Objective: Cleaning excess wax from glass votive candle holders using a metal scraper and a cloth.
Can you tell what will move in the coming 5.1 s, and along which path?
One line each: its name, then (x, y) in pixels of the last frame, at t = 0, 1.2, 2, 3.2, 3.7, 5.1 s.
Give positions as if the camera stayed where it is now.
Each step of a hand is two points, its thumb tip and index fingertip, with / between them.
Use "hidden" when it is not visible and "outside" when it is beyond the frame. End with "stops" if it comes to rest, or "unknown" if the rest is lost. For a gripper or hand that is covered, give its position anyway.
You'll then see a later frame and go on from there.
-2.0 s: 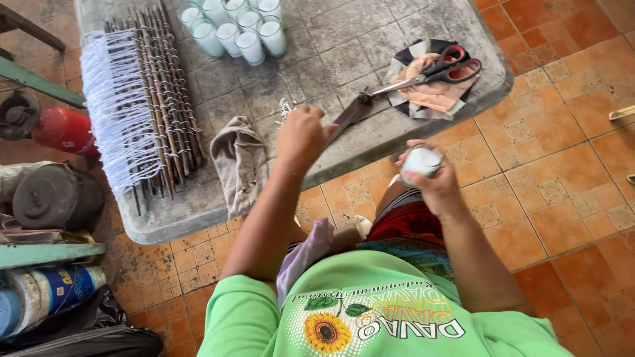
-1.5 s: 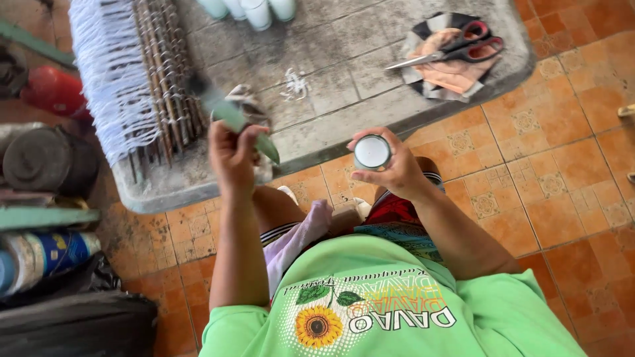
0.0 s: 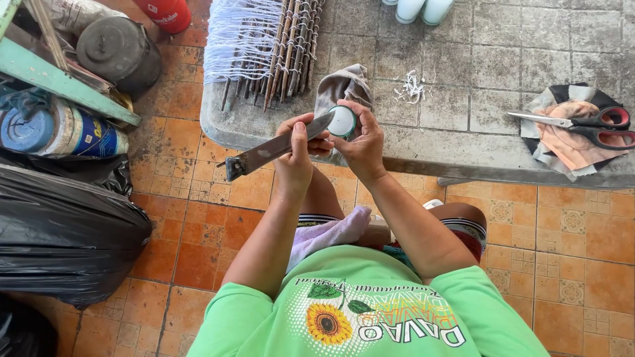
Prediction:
glass votive candle: (342, 122) (339, 121) (337, 122) (330, 121) (327, 124) (333, 111)
metal scraper knife: (281, 146) (290, 145) (287, 140) (278, 120) (275, 97) (273, 116)
left hand: (296, 124)/(309, 118) (307, 123)/(319, 116) (307, 121)/(320, 116) (310, 114)/(320, 117) (313, 108)/(318, 114) (285, 99)/(289, 81)
right hand: (324, 134)/(345, 103) (321, 135)/(339, 104) (318, 137)/(328, 104) (327, 142)/(310, 111) (330, 141)/(313, 113) (325, 130)/(343, 76)

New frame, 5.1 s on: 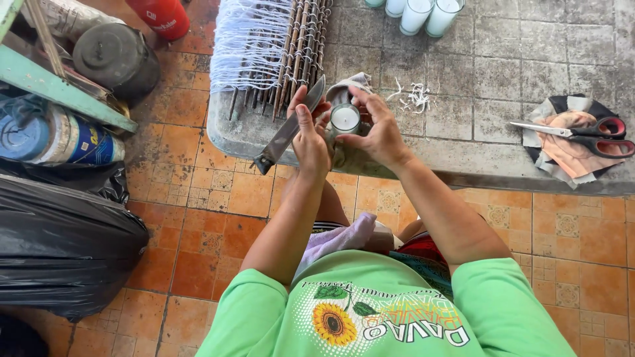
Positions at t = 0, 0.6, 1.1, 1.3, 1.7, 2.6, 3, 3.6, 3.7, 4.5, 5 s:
glass votive candle: (344, 120) (352, 119) (354, 119) (354, 120) (352, 121) (350, 122) (349, 124) (359, 120) (360, 116) stops
metal scraper knife: (291, 126) (291, 137) (302, 138) (303, 138) (306, 136) (302, 132) (299, 124) (314, 112) (321, 116) (317, 113) (303, 110)
left hand: (297, 108)/(301, 90) (313, 120)/(323, 111) (324, 121)/(332, 112) (325, 121)/(335, 112) (329, 120)/(340, 114) (332, 124)/(342, 122) (330, 125)/(339, 124) (327, 93)/(328, 73) (330, 94)/(327, 73) (326, 94)/(327, 73) (307, 96)/(314, 77)
right hand: (337, 138)/(355, 86) (334, 139)/(350, 100) (336, 134)/(352, 102) (338, 135)/(351, 101) (332, 136)/(345, 101) (336, 137)/(334, 108) (340, 139)/(331, 111) (355, 144)/(354, 90) (359, 137)/(362, 89) (371, 130)/(383, 100) (350, 135)/(376, 76)

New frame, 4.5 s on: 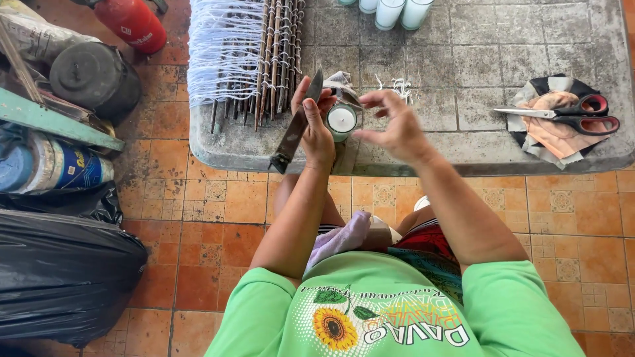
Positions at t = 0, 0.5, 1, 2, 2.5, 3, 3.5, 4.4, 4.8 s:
glass votive candle: (341, 121) (342, 116) (344, 123) (345, 124) (379, 104) (432, 115) (383, 121) (334, 143) (328, 144)
metal scraper knife: (298, 122) (283, 120) (289, 138) (293, 132) (306, 97) (301, 94) (276, 125) (266, 172) (274, 174)
left hand: (304, 102)/(303, 80) (285, 105)/(291, 85) (311, 122)/(322, 115) (318, 117)/(329, 115) (322, 86)/(335, 83) (327, 72)/(330, 61) (293, 110)/(299, 97) (297, 156)/(299, 150) (305, 152)/(308, 148)
right hand: (354, 134)/(363, 102) (333, 141)/(353, 79) (330, 140)/(340, 103) (332, 141)/(339, 106) (366, 118)/(384, 79) (450, 98)/(425, 91) (362, 142)/(374, 101) (345, 158)/(319, 138) (347, 154)/(312, 135)

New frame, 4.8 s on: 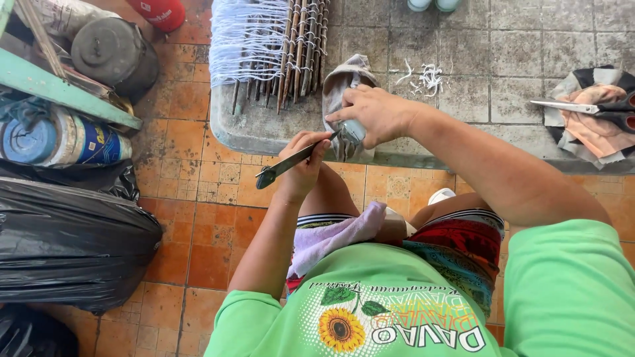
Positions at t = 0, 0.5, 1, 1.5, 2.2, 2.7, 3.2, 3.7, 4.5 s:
glass votive candle: (350, 131) (351, 133) (351, 132) (351, 132) (349, 131) (353, 133) (363, 125) (361, 142) (361, 147)
metal scraper knife: (295, 159) (301, 154) (299, 149) (297, 151) (297, 152) (287, 142) (319, 204) (298, 172) (312, 158)
left hand: (328, 138)/(331, 134) (332, 137)/(336, 135) (333, 136)/(336, 133) (331, 139)/(334, 136) (329, 136)/(332, 133) (316, 133)/(321, 131) (366, 199)/(370, 195) (331, 152)/(334, 148) (344, 148)/(349, 150)
right hand: (370, 142)/(334, 121) (373, 141)/(334, 120) (373, 141)/(334, 120) (374, 141)/(333, 122) (372, 141)/(333, 120) (371, 144)/(336, 127) (365, 144)/(346, 115) (378, 153)/(356, 134) (378, 154)/(358, 136)

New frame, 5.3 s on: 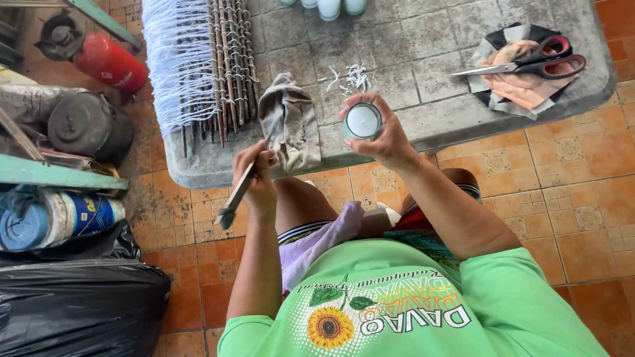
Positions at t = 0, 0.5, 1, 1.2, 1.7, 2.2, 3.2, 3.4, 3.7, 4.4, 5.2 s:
glass votive candle: (362, 121) (363, 147) (356, 151) (360, 161) (375, 178) (390, 162) (300, 143) stops
metal scraper knife: (241, 186) (296, 200) (304, 204) (294, 199) (292, 155) (278, 173) (249, 185) (251, 180) (244, 166) (228, 191) (241, 177)
left hand: (262, 151)/(262, 144) (345, 171)/(343, 159) (341, 163)/(344, 155) (340, 166)/(344, 161) (317, 153)/(326, 149) (297, 147)/(297, 136) (279, 155)/(277, 149) (278, 153)/(279, 148) (280, 153)/(282, 149) (266, 163)/(264, 158) (279, 151)/(277, 146)
right hand: (346, 146)/(351, 105) (345, 173)/(349, 128) (337, 175)/(344, 136) (346, 188)/(340, 150) (371, 213)/(351, 180) (387, 190)/(365, 159) (298, 167)/(279, 140) (301, 169)/(283, 144) (305, 171)/(284, 147) (301, 166)/(282, 141) (306, 168)/(284, 145)

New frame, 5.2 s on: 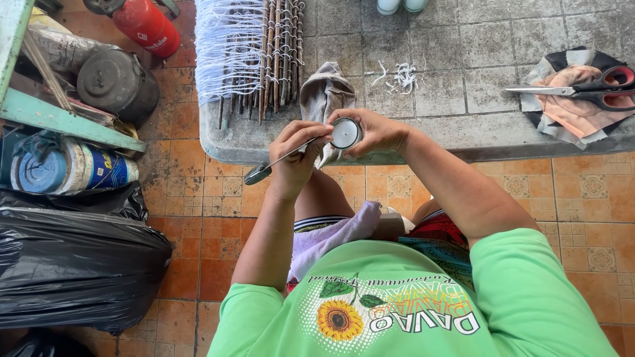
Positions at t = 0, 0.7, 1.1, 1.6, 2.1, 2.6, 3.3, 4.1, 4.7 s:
glass votive candle: (344, 133) (346, 135) (347, 136) (347, 138) (347, 117) (337, 140) (338, 137) (337, 138) (355, 132)
metal scraper knife: (288, 156) (285, 146) (290, 148) (295, 157) (293, 186) (266, 174) (282, 166) (273, 173) (254, 168)
left hand: (330, 136)/(330, 130) (326, 134)/(326, 129) (332, 136)/(332, 132) (338, 144)/(340, 140) (315, 159)/(317, 153) (307, 152)/(307, 147) (312, 146)/(313, 142) (303, 153)/(304, 148) (284, 146)/(289, 142)
right hand: (346, 158)/(328, 131) (346, 159)/(329, 131) (348, 161)/(329, 134) (350, 165)/(327, 137) (350, 134)/(328, 89) (339, 161)/(319, 140) (344, 157)/(323, 139) (340, 159)/(319, 138) (348, 168)/(342, 126)

